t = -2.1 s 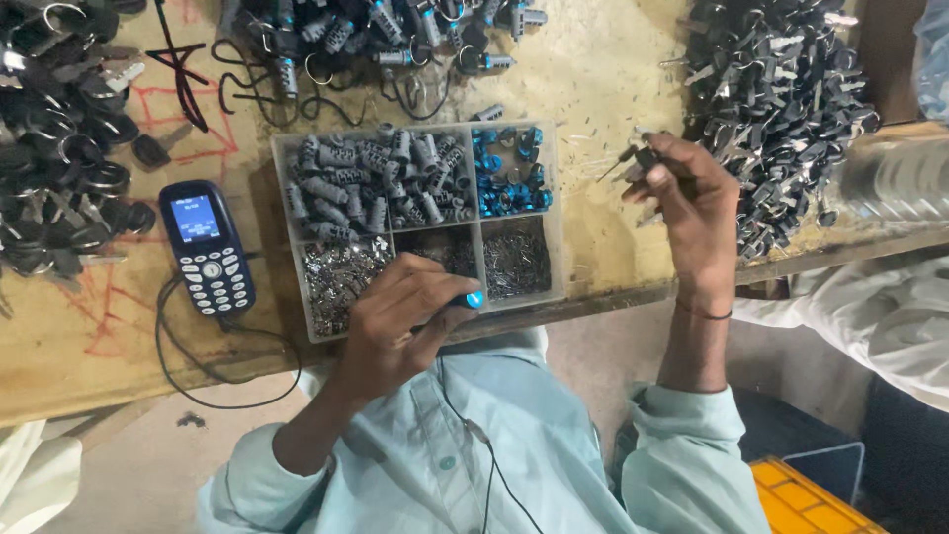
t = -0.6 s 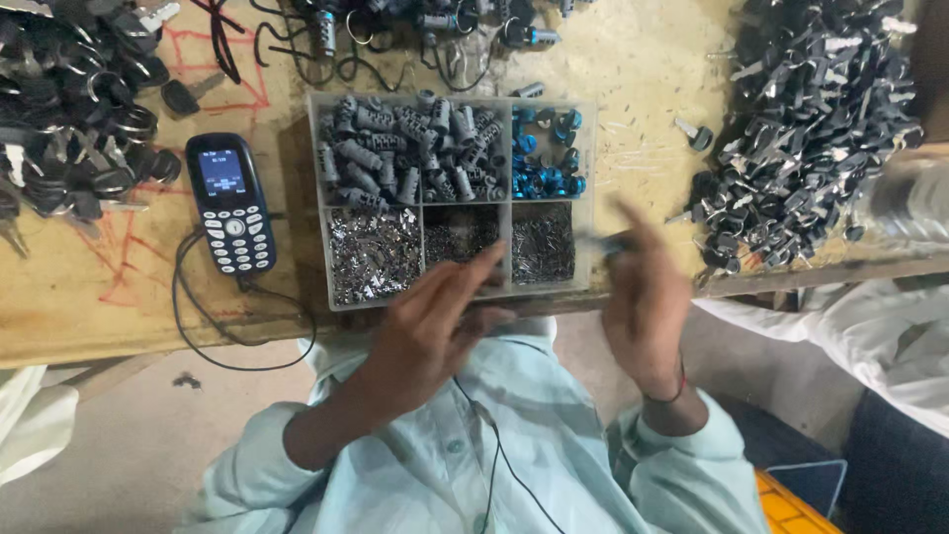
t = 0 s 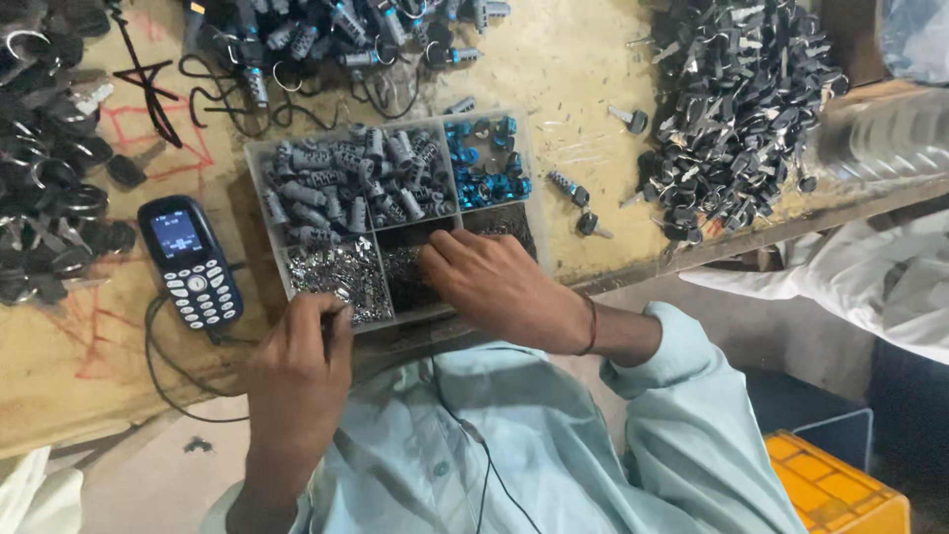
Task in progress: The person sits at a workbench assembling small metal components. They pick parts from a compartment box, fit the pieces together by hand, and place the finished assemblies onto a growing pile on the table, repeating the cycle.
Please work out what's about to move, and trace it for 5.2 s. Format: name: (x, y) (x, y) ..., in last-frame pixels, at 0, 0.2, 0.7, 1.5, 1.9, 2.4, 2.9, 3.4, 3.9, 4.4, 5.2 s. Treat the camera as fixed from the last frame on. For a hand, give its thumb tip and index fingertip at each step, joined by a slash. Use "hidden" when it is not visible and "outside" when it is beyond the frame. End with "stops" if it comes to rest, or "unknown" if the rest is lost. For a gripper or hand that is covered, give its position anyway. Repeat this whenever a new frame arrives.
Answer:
left hand: (349, 310)/(333, 306) (361, 317)/(344, 314) (397, 312)/(391, 299) (413, 307)/(417, 291) (395, 298)/(400, 287) (394, 300)/(393, 288) (392, 307)/(398, 291) (397, 316)/(401, 302) (394, 306)/(401, 292) (411, 327)/(416, 317) (426, 295)/(432, 287)
right hand: (437, 286)/(431, 262) (443, 294)/(432, 266) (431, 285)/(433, 266) (434, 290)/(427, 295) (430, 286)/(423, 267) (420, 296)/(421, 277) (427, 287)/(423, 266) (421, 308)/(417, 297) (425, 305)/(423, 287) (428, 308)/(430, 287) (459, 281)/(460, 268)

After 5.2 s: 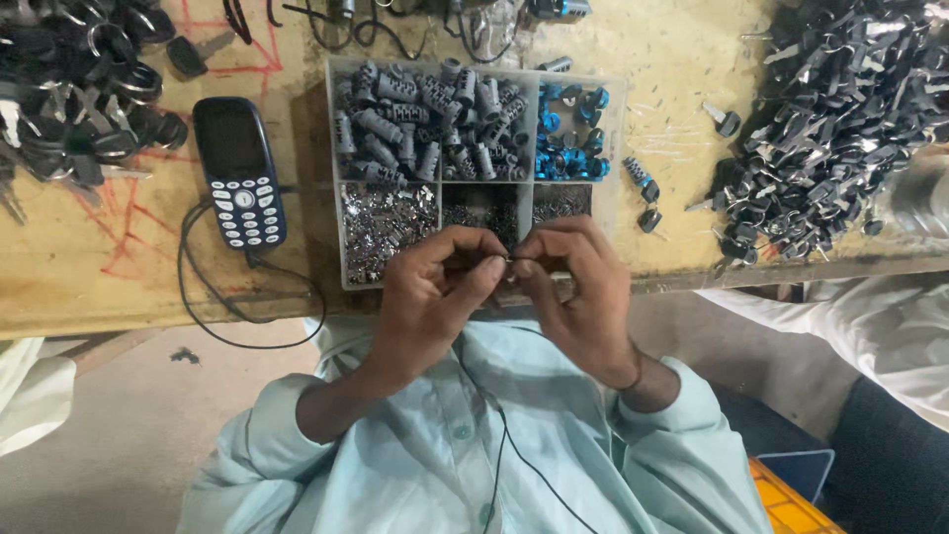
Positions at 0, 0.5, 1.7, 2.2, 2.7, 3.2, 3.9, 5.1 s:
black-headed key: (649, 221) (649, 221) (649, 221) (649, 221) (649, 221) (649, 221) hidden (624, 254)
grey slotted lock cylinder: hidden hidden hidden (507, 156) (504, 273) (491, 275) (511, 285) (525, 306)
left hand: (495, 263)/(499, 257) (497, 282)/(496, 270) (487, 297)/(492, 286) (473, 276)/(481, 273) (487, 284)/(482, 279) (485, 288)/(474, 284) (507, 292)/(510, 278) (535, 323)/(547, 288)
right hand: (532, 256)/(537, 243) (516, 283)/(526, 273) (505, 290)/(509, 284) (507, 158)/(533, 136) (527, 280)/(505, 253) (527, 289)/(504, 262) (578, 118)/(590, 110) (625, 260)/(627, 225)

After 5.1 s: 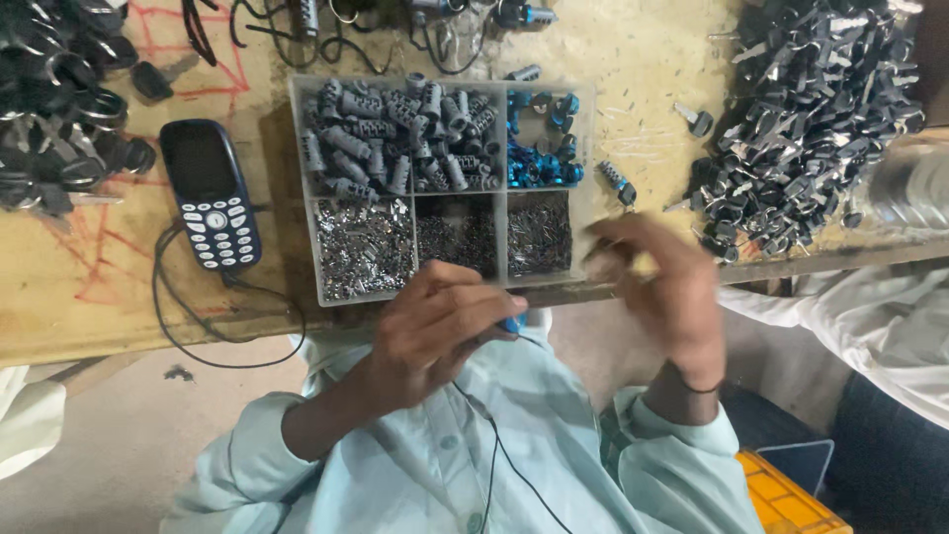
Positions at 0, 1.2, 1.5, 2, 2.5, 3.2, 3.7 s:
black-headed key: (601, 258) (501, 303) hidden hidden hidden hidden hidden
left hand: (507, 333)/(515, 299) (497, 330)/(489, 306) (416, 302)/(409, 284) (375, 267)/(364, 264) (389, 280)/(390, 264) (454, 286)/(457, 272) (465, 299)/(469, 284)
right hand: (599, 265)/(598, 231) (481, 333)/(506, 252) (618, 225)/(744, 106) (483, 272)/(476, 254) (470, 257)/(462, 239) (481, 276)/(477, 274) (490, 285)/(482, 287)

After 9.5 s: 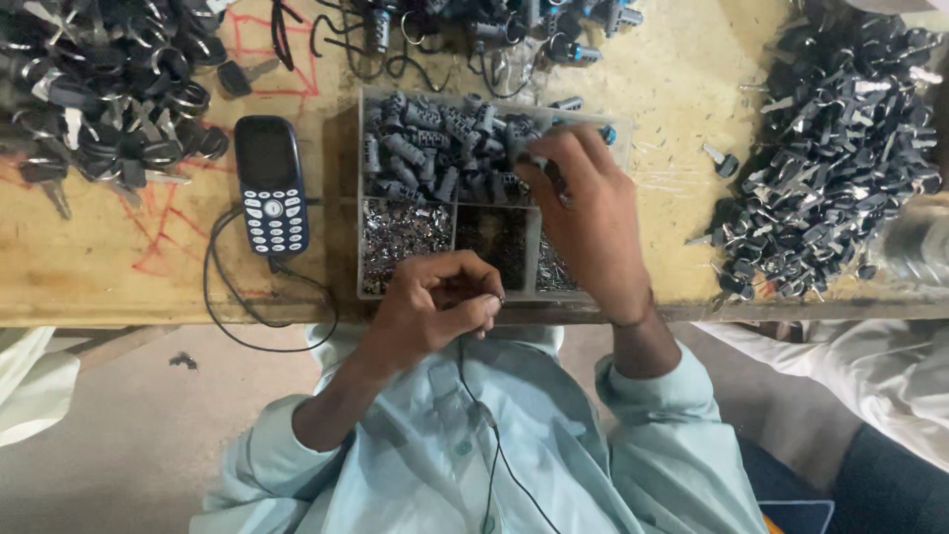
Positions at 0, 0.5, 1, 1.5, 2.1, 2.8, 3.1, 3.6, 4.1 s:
grey slotted lock cylinder: (531, 160) (523, 285) (505, 292) (507, 310) (513, 280) (513, 290) (520, 290) (546, 300) hidden
blue lock cap: hidden hidden hidden hidden hidden (611, 145) (618, 210) (554, 305) hidden
left hand: (493, 303)/(495, 299) (508, 307)/(500, 307) (502, 299)/(495, 293) (495, 313)/(501, 298) (502, 286)/(504, 273) (502, 300)/(507, 287) (507, 311)/(517, 296) (525, 337)/(541, 317) (538, 331)/(557, 303)
right hand: (523, 174)/(534, 156) (543, 294)/(523, 268) (537, 308)/(516, 271) (586, 143)/(593, 142) (613, 143)/(615, 138) (621, 143)/(624, 137) (625, 215)/(619, 193) (562, 309)/(555, 296) (573, 309)/(565, 278)

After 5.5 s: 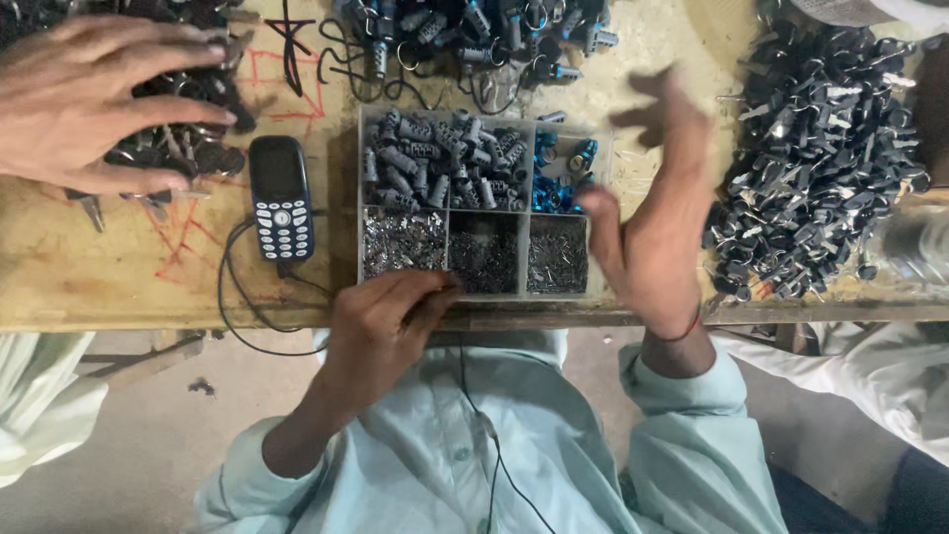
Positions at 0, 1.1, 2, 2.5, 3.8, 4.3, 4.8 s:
left hand: (451, 302)/(447, 287) (429, 281)/(412, 270) (474, 270)/(474, 258) (479, 288)/(489, 273) (488, 298)/(484, 286) (496, 294)/(504, 288) (485, 311)/(488, 297)
right hand: (560, 222)/(584, 143) (499, 254)/(499, 238) (506, 278)/(499, 276) (501, 285)/(494, 285) (568, 261)/(572, 248) (513, 304)/(519, 290) (509, 310)/(503, 299)

